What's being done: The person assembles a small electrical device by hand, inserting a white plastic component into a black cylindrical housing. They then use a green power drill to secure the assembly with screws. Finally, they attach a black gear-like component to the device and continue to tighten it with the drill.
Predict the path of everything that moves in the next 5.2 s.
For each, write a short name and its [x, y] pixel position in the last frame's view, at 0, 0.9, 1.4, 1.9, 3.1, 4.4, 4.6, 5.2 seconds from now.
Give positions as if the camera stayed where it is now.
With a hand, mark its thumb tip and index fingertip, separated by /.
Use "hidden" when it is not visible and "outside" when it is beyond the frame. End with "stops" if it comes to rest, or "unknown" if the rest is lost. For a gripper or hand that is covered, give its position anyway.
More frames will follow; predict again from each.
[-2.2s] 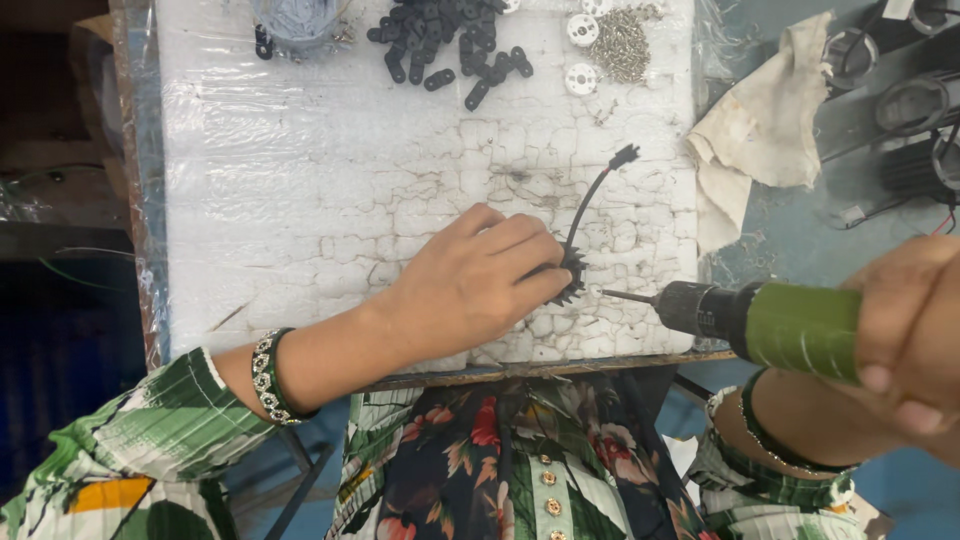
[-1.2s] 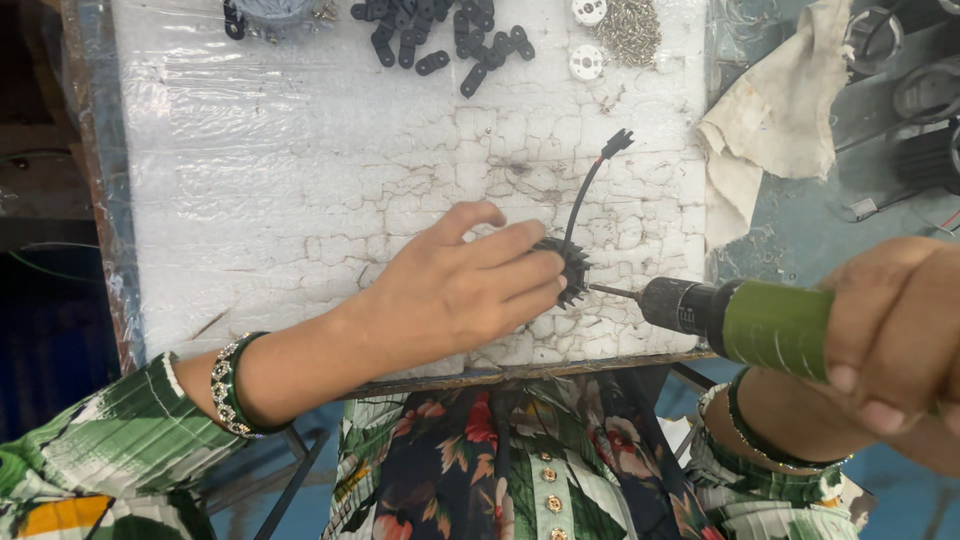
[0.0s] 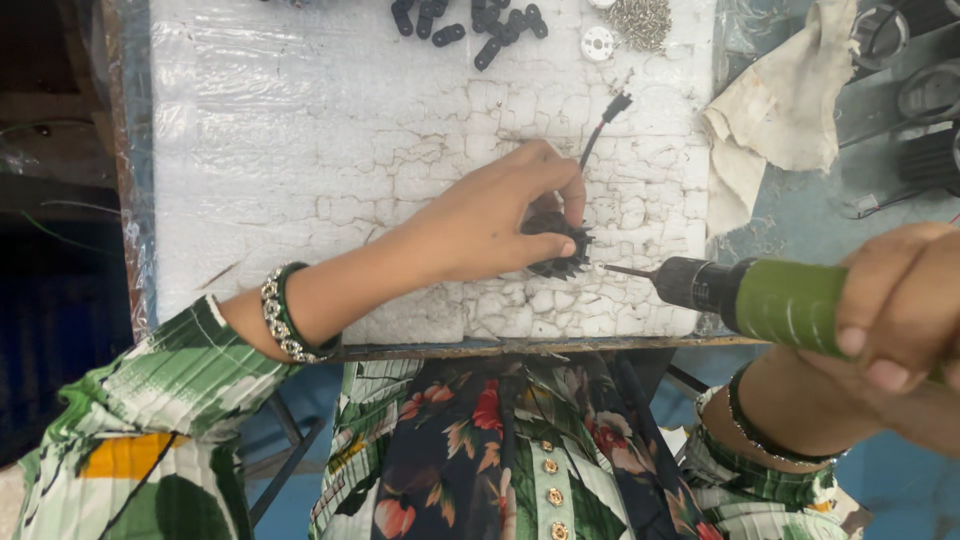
green power drill: [783, 301] [791, 302] [796, 296] [765, 286] [758, 290] [747, 266] [786, 276] [867, 300]
black finned housing with cable: [557, 245] [560, 268] [560, 264] [558, 244] [565, 253] [565, 253] [558, 249] [558, 249]
left hand: [568, 255]/[565, 223] [567, 275]/[569, 269] [567, 268]/[561, 262] [570, 251]/[560, 232] [559, 262]/[559, 254] [566, 262]/[561, 252] [570, 227]/[572, 220] [510, 105]/[500, 99]
right hand: outside/[925, 387] [932, 352]/[912, 374] [924, 323]/[911, 355] outside/[925, 365] [947, 350]/[888, 372] [870, 308]/[911, 314] [915, 321]/[948, 320] outside

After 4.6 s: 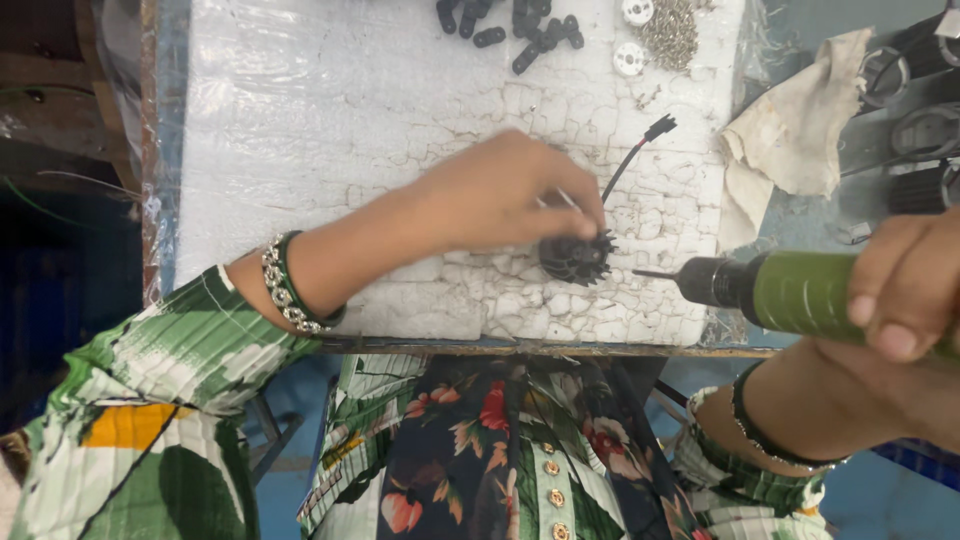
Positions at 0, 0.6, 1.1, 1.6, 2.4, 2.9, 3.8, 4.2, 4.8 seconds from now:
green power drill: [798, 293] [877, 319] [863, 240] [839, 225] [759, 295] [743, 288] [765, 232] [779, 275] [772, 277]
left hand: [591, 231]/[592, 225] [537, 108]/[528, 102] [621, 174]/[618, 191] [611, 168]/[613, 190] [548, 305]/[607, 215] [553, 298]/[599, 231] [551, 286]/[586, 226] [551, 289]/[591, 223] [555, 290]/[595, 225]
right hand: [923, 341]/[953, 342] outside outside outside [933, 416]/[870, 350] [857, 371]/[861, 332] outside/[787, 186] outside/[933, 222] outside/[948, 238]

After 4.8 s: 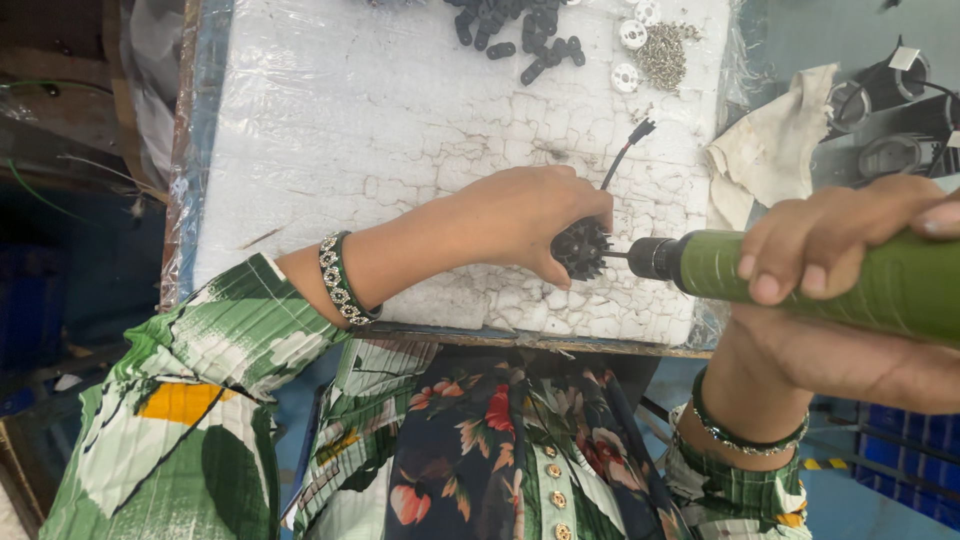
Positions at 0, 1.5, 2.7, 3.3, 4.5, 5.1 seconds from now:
black finned housing with cable: [579, 247] [578, 247] [849, 11] outside hidden hidden
black finned housing with wired LED chip: hidden hidden hidden [860, 60] [662, 229] [648, 242]
left hand: [561, 286]/[599, 225] [546, 282]/[603, 229] [583, 260]/[622, 186] [577, 262]/[619, 188] [660, 284]/[706, 193] [652, 284]/[691, 204]

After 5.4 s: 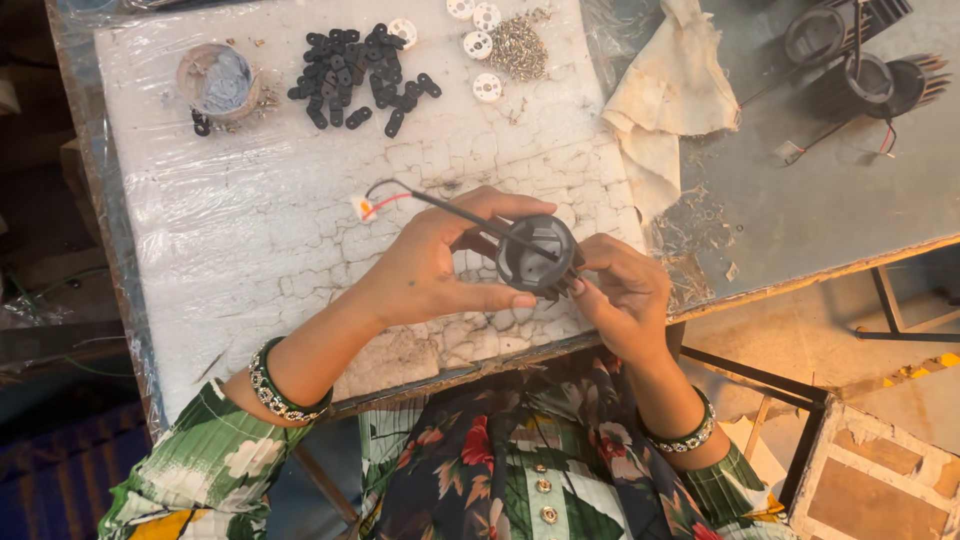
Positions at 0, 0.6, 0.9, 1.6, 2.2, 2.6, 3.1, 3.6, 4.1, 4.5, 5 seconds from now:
black finned housing with wired LED chip: [538, 255] [542, 257] [539, 252] [546, 253] [541, 245] [542, 252] [542, 257] [553, 253] [535, 270] [522, 291] [543, 250]
left hand: [528, 305]/[549, 213] [518, 296]/[553, 205] [524, 292]/[550, 203] [519, 269]/[546, 253] [505, 234]/[513, 225] [511, 252]/[509, 234] [510, 261]/[511, 244] [513, 262]/[525, 232] [521, 262]/[520, 247] [516, 269]/[520, 252] [494, 255]/[501, 166]
right hand: [576, 282]/[572, 272] [581, 279]/[571, 275] [564, 285]/[563, 284] [569, 288]/[568, 281] [524, 283]/[563, 211] [522, 283]/[561, 221] [525, 291]/[564, 228] [533, 288]/[574, 226] [520, 303]/[555, 242] [554, 313]/[529, 264] [539, 291]/[561, 220]

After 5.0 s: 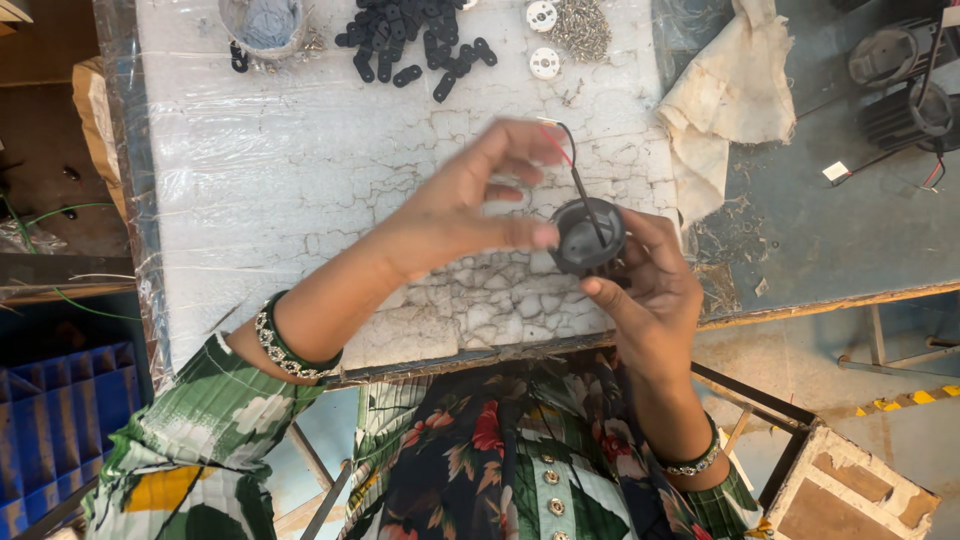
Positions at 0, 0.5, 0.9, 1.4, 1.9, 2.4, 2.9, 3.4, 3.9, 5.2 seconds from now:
black finned housing with wired LED chip: [586, 239] [567, 248] [560, 250] [552, 276] [548, 275] [552, 267] [552, 263] [555, 269] [557, 274] [543, 268]
left hand: [547, 238]/[558, 144] [549, 226]/[554, 211] [566, 245]/[544, 213] [552, 264]/[547, 245] [555, 275]/[553, 231] [568, 264]/[569, 241] [584, 276]/[575, 238] [579, 277]/[574, 259] [563, 271]/[560, 252] [558, 258]/[547, 247]
right hand: [578, 281]/[610, 210] [550, 286]/[603, 218] [535, 287]/[595, 247] [512, 294]/[571, 264] [502, 293]/[567, 261] [572, 267]/[600, 233] [595, 240]/[614, 224] [593, 250]/[605, 236] [598, 265]/[598, 251] [576, 257]/[579, 251]

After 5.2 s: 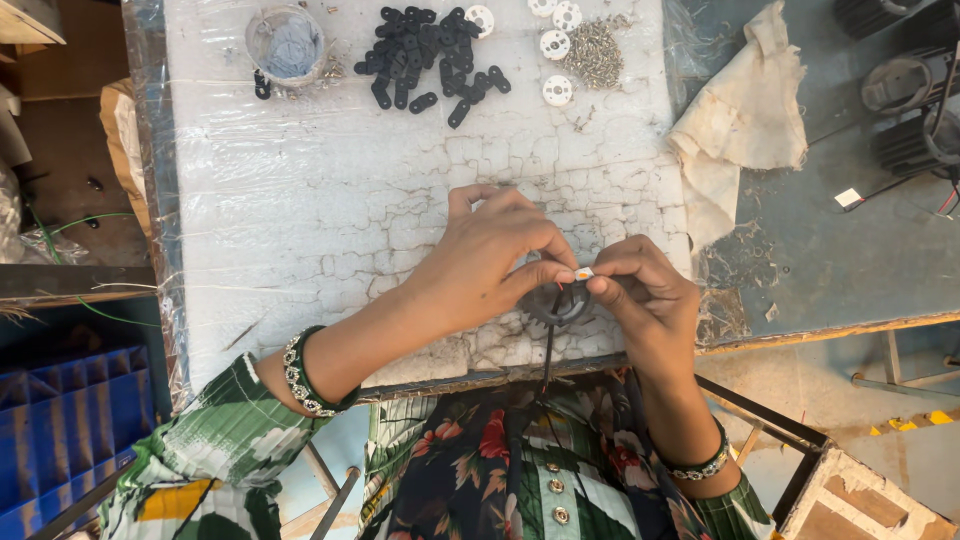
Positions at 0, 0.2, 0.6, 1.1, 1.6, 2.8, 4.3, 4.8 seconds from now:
white plastic disc: [557, 90] [557, 90] [557, 90] [557, 90] [557, 90] [570, 75] [586, 258] [581, 259]
left hand: [571, 285]/[561, 274] [568, 289]/[558, 279] [565, 287]/[559, 272] [562, 279]/[554, 265] [562, 289]/[558, 278] [560, 78]/[556, 69] [576, 264]/[577, 246] [579, 264]/[577, 246]
right hand: [588, 282]/[592, 276] [588, 285]/[590, 279] [586, 272]/[590, 261] [592, 279]/[589, 269] [594, 278]/[591, 268] [595, 273]/[593, 264] [593, 260]/[589, 251] [586, 268]/[588, 256]

